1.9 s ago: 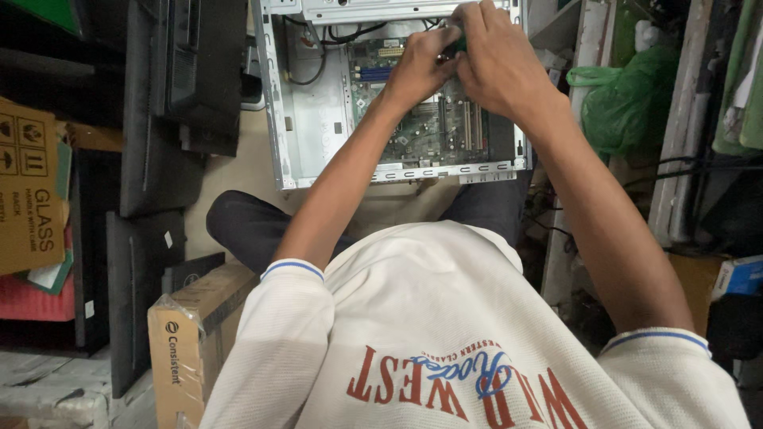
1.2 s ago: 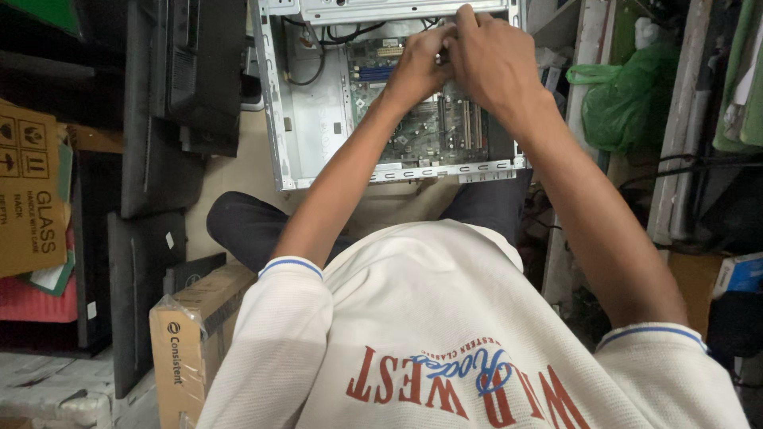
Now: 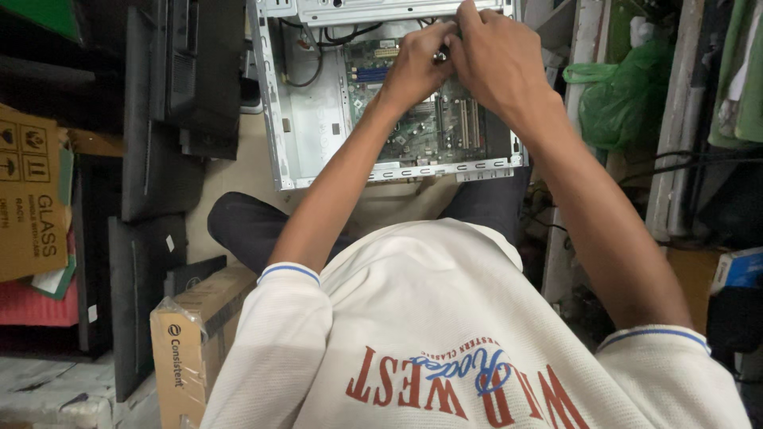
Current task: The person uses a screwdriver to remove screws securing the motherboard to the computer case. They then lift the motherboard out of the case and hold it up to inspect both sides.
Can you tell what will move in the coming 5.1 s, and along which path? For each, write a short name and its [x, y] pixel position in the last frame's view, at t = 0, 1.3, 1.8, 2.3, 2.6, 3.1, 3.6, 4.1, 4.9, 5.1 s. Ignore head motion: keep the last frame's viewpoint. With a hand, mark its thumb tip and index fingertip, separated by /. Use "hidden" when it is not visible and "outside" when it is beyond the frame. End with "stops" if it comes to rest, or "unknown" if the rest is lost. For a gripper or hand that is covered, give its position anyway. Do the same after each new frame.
green-handled screwdriver: [442, 54] [450, 236] [365, 168] [315, 137] [312, 140] [318, 139] [322, 138] [316, 132] [330, 57] [330, 55]
left hand: [451, 56]/[458, 29] [467, 212]/[454, 204] [388, 157]/[376, 143] [335, 128]/[321, 122] [333, 132]/[319, 124] [340, 130]/[324, 122] [342, 129]/[328, 121] [339, 123]/[325, 115] [340, 58]/[337, 35] [341, 57]/[339, 38]
right hand: [452, 42]/[466, 14] [449, 100]/[446, 93] [534, 38]/[537, 32] outside outside outside outside outside [335, 50]/[342, 20] [334, 51]/[341, 22]

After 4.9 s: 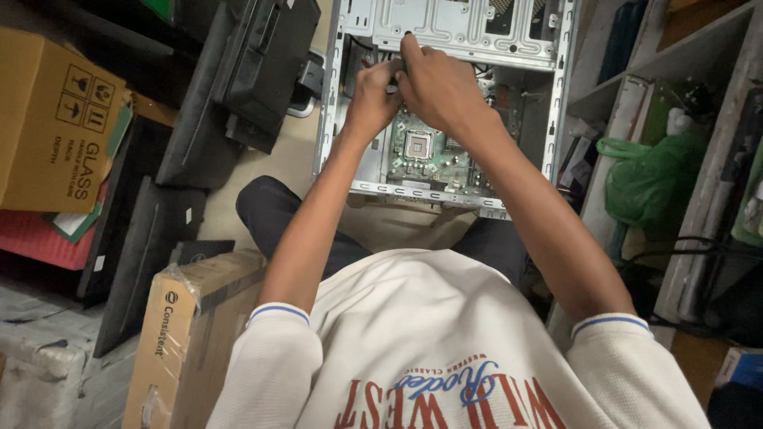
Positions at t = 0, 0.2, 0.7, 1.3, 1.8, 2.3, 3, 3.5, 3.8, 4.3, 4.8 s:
right hand: [402, 78]/[415, 55] [401, 79]/[414, 56] [403, 80]/[414, 56] [391, 67]/[410, 59] [412, 95]/[402, 71] [401, 81]/[408, 54] [401, 86]/[402, 69] [393, 70]/[422, 48] [409, 87]/[404, 60] [398, 77]/[404, 51] [395, 70]/[420, 51]

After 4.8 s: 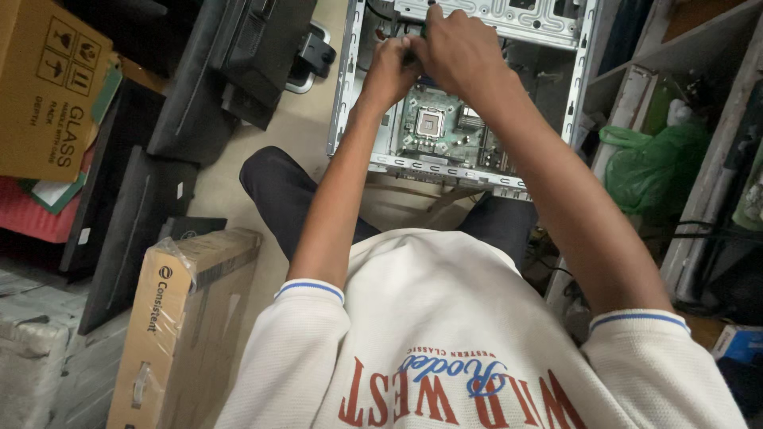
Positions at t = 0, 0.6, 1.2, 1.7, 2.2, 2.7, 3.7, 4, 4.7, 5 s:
green-handled screwdriver: [411, 55] [418, 53] [418, 50] [417, 49] [416, 53] [415, 51] [414, 50] [416, 50] [419, 51] [426, 40]
left hand: [419, 61]/[423, 52] [427, 55]/[428, 44] [419, 58]/[433, 39] [423, 55]/[423, 51] [422, 54]/[427, 49] [419, 58]/[424, 50] [423, 55]/[425, 42] stops
right hand: [415, 40]/[441, 21] [417, 38]/[437, 23] [419, 52]/[433, 11] [425, 46]/[420, 10] [415, 43]/[433, 22] [416, 38]/[437, 27] [424, 53]/[420, 22] [419, 35]/[439, 24] [425, 44]/[429, 19] [424, 55]/[431, 28]

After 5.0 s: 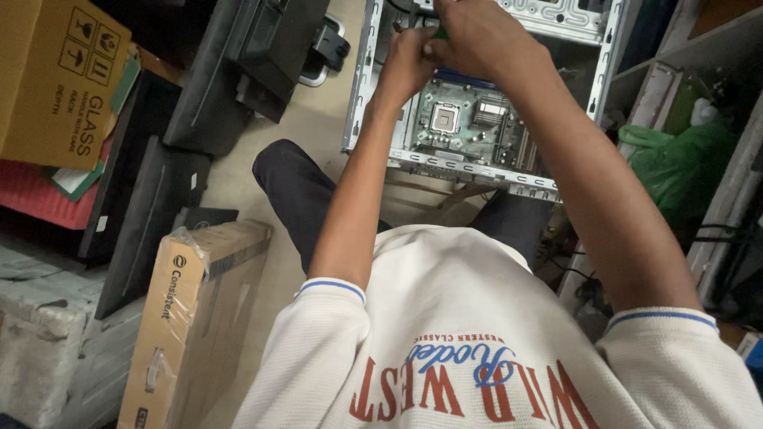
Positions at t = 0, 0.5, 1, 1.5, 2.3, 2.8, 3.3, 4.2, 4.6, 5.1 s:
green-handled screwdriver: [439, 35] [429, 44] [429, 45] [426, 46] [431, 44] [426, 43] [429, 39] [431, 37] [427, 3] [420, 3]
left hand: [438, 50]/[442, 41] [440, 50]/[438, 40] [438, 53]/[439, 41] [436, 55]/[436, 47] [434, 52]/[435, 43] [438, 50]/[436, 43] [441, 55]/[436, 36] [437, 47]/[442, 27] [446, 24]/[436, 12] [442, 19]/[433, 6]
right hand: [436, 50]/[444, 23] [441, 50]/[434, 22] [432, 48]/[434, 20] [434, 47]/[437, 20] [428, 58]/[435, 20] [444, 50]/[433, 39] [437, 56]/[445, 17] [443, 43]/[447, 10] [470, 71]/[474, 49] [458, 70]/[453, 67]

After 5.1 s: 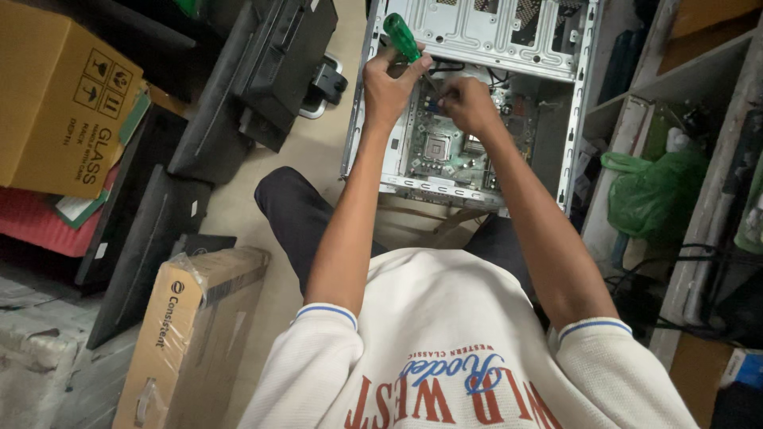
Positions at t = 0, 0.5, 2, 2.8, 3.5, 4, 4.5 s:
green-handled screwdriver: [408, 46] [403, 49] [383, 63] [363, 137] [370, 144] [367, 146] [373, 139]
left hand: [428, 60]/[420, 49] [424, 66]/[417, 55] [407, 72]/[401, 56] [371, 128]/[375, 115] [376, 139]/[381, 121] [371, 137]/[375, 129] [379, 136]/[380, 123]
right hand: [446, 103]/[441, 100] [595, 77]/[599, 79] [672, 119]/[690, 101] [570, 157]/[559, 180] [562, 160]/[552, 181] [565, 161]/[556, 183] [566, 160]/[554, 177]

